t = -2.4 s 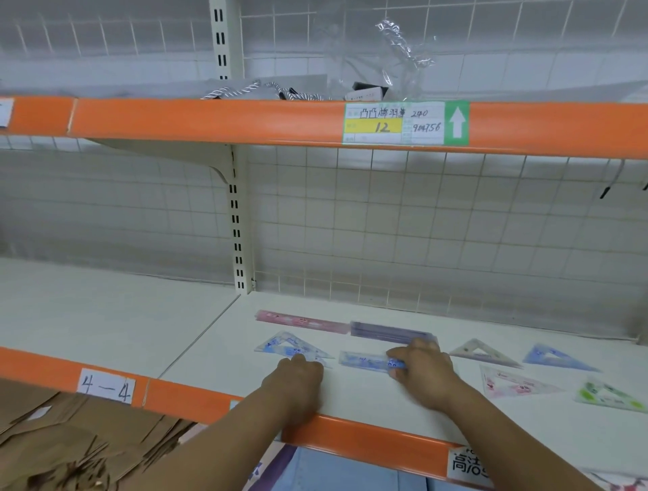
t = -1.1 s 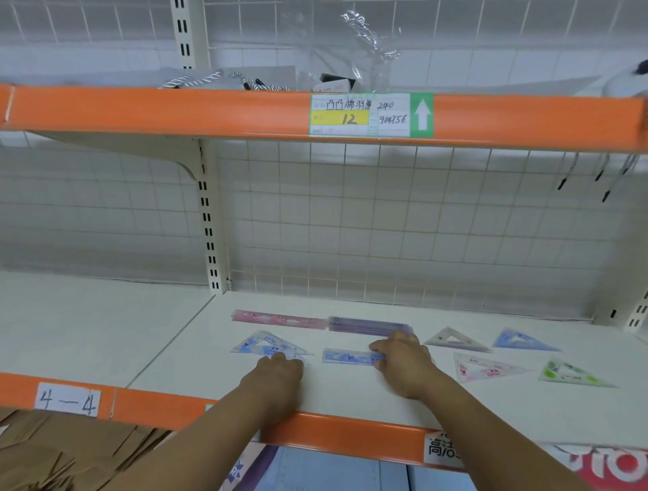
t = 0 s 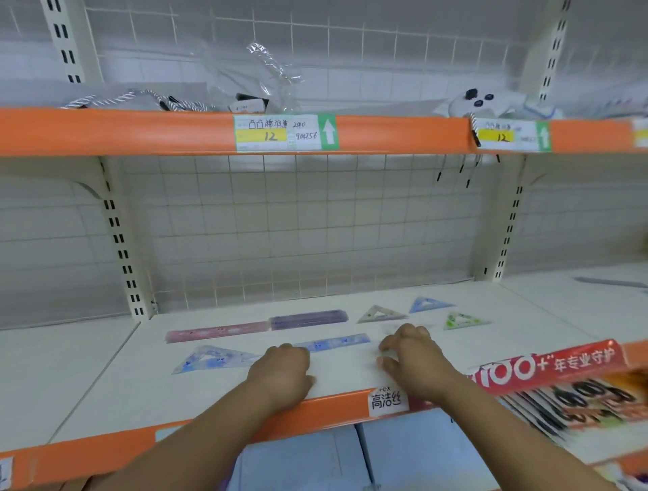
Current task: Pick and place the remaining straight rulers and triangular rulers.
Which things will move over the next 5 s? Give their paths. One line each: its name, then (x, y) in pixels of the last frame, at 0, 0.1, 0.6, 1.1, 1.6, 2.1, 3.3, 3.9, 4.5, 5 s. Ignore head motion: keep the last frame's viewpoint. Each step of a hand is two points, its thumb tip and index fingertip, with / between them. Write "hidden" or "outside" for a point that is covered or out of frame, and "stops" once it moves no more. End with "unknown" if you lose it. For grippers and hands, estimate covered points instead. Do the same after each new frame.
clear straight ruler: (612, 281) (612, 281) (612, 281) (612, 281) (612, 281) (612, 281) (604, 279) (614, 276) (629, 275) (616, 293)
clear triangular ruler: hidden hidden outside outside outside outside outside outside (646, 289) (625, 300)
left hand: (313, 370)/(306, 362) (337, 368)/(329, 359) (494, 360)/(476, 353) (614, 331)/(587, 325) (632, 295)/(611, 292) (640, 293)/(620, 292) outside/(643, 302) outside/(611, 296) outside/(607, 292) (629, 316)/(587, 297)
right hand: (376, 352)/(376, 339) (402, 353)/(399, 341) (560, 345)/(548, 333) outside/(640, 324) outside outside (613, 283)/(609, 277) (628, 272)/(620, 274) (632, 283)/(627, 275) (622, 290)/(604, 280)

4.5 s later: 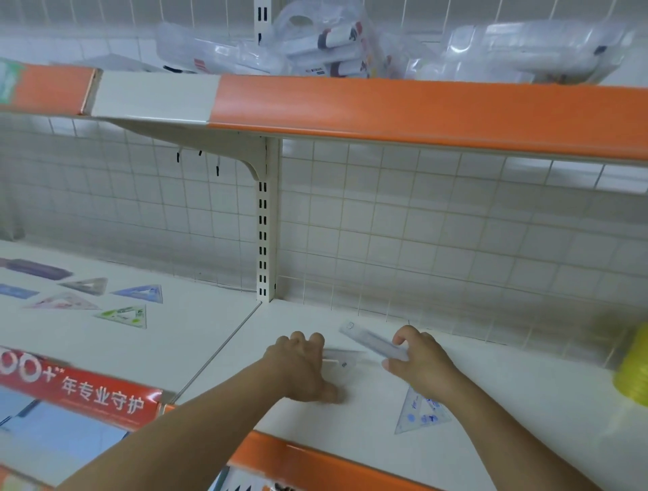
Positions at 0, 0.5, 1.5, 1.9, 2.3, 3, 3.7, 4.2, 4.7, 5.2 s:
clear straight ruler: (377, 342) (276, 352) outside outside outside outside outside outside outside outside
clear triangular ruler: (339, 364) (248, 356) outside outside outside outside outside stops
left hand: (340, 393)/(313, 351) (241, 380)/(231, 337) outside outside outside outside outside outside outside outside
right hand: (382, 358)/(394, 346) (302, 351)/(308, 331) outside outside outside outside outside outside outside outside/(4, 273)

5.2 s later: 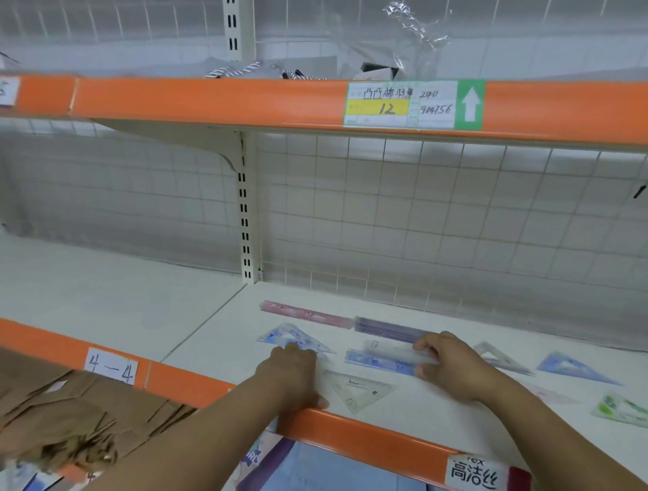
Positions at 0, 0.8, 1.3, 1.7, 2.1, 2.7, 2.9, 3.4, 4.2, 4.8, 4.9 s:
clear straight ruler: (401, 352) (385, 328) (384, 329) (396, 331) stops
clear triangular ruler: (356, 391) (356, 391) (356, 391) (356, 391) (344, 388) (360, 385) (374, 368) (472, 381) (513, 356) (493, 353) (491, 354)
left hand: (327, 403)/(310, 368) (324, 403)/(309, 366) (325, 404)/(309, 365) (326, 404)/(310, 367) (326, 404)/(310, 366) (324, 390)/(311, 360) (338, 386)/(326, 359) (405, 405)/(393, 373) (487, 393)/(463, 371) (462, 423)/(422, 391) (462, 423)/(423, 392)
right hand: (413, 369)/(412, 350) (393, 335)/(395, 322) (396, 335)/(394, 331) (383, 326)/(382, 321) (343, 410)/(353, 373) (364, 399)/(363, 372) (385, 364)/(379, 377) (495, 393)/(502, 353) (561, 373)/(556, 363) (522, 361)/(526, 359) (519, 361)/(526, 360)

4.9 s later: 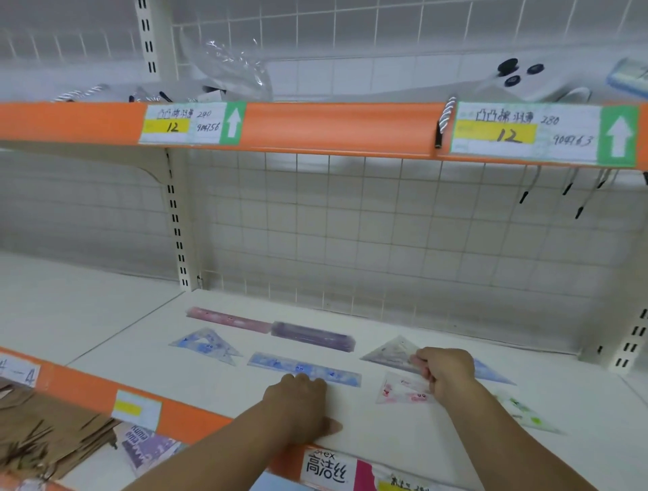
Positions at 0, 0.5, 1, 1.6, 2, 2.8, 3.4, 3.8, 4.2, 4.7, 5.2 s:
left hand: (339, 420)/(316, 392) (340, 422)/(316, 392) (341, 421)/(317, 396) (358, 406)/(335, 392) (384, 410)/(366, 400) outside outside outside outside outside outside
right hand: (415, 360)/(419, 359) (416, 357)/(419, 364) (424, 370)/(423, 371) (399, 374)/(403, 385) (433, 400)/(445, 425) outside outside outside outside outside outside

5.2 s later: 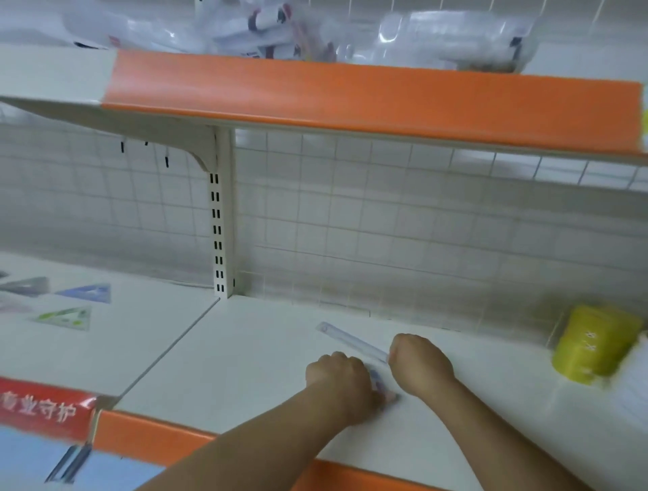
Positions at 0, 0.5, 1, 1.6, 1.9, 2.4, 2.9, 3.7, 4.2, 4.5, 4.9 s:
clear straight ruler: (356, 343) (351, 341) (352, 338) (362, 339) (354, 350) (307, 338) (146, 343) outside outside outside outside
blue-patterned triangular ruler: (379, 385) (372, 387) (369, 370) (338, 370) (330, 377) (274, 367) (30, 390) outside outside outside outside
left hand: (390, 387)/(351, 367) (354, 393)/(338, 364) (348, 384)/(345, 368) (332, 379)/(316, 369) (323, 385)/(306, 374) (271, 381)/(258, 359) (14, 404)/(20, 372) outside outside outside outside
right hand: (401, 356)/(397, 359) (375, 348)/(383, 350) (393, 354)/(389, 344) (374, 349)/(386, 346) (382, 362)/(382, 356) (338, 354)/(337, 351) (157, 367)/(160, 360) outside outside outside outside

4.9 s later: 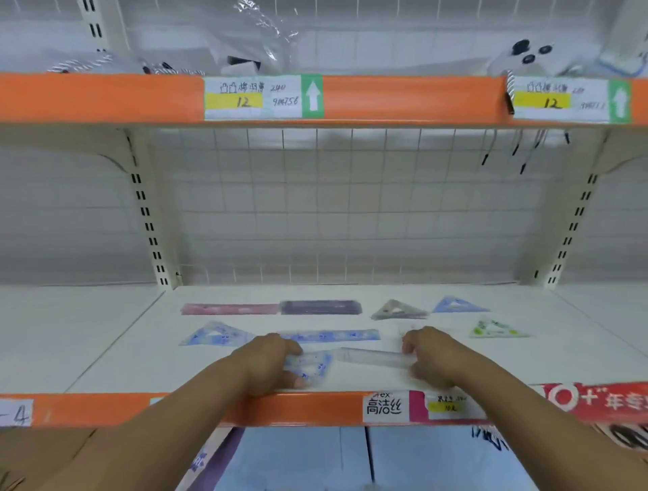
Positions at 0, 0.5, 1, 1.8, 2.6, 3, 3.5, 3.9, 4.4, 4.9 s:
clear straight ruler: (378, 357) (380, 367) (381, 369) (378, 369) (376, 354) (350, 341) (315, 313) (311, 304) (311, 306) (320, 304)
blue-patterned triangular ruler: (309, 368) (307, 369) (302, 372) (302, 372) (302, 372) (302, 372) (302, 372) (302, 372) (302, 372) (292, 374)
left hand: (305, 377)/(302, 344) (299, 382)/(303, 344) (258, 378)/(254, 345) (244, 382)/(232, 347) (245, 383)/(231, 346) (243, 382)/(231, 346) (243, 385)/(228, 349) (243, 384)/(231, 347) stops
right hand: (415, 359)/(405, 349) (418, 372)/(403, 357) (413, 371)/(402, 354) (406, 367)/(399, 354) (399, 368)/(399, 357) (373, 349)/(372, 334) (337, 321)/(336, 310) (327, 307)/(331, 301) (326, 307)/(327, 300) (292, 385)/(286, 357)

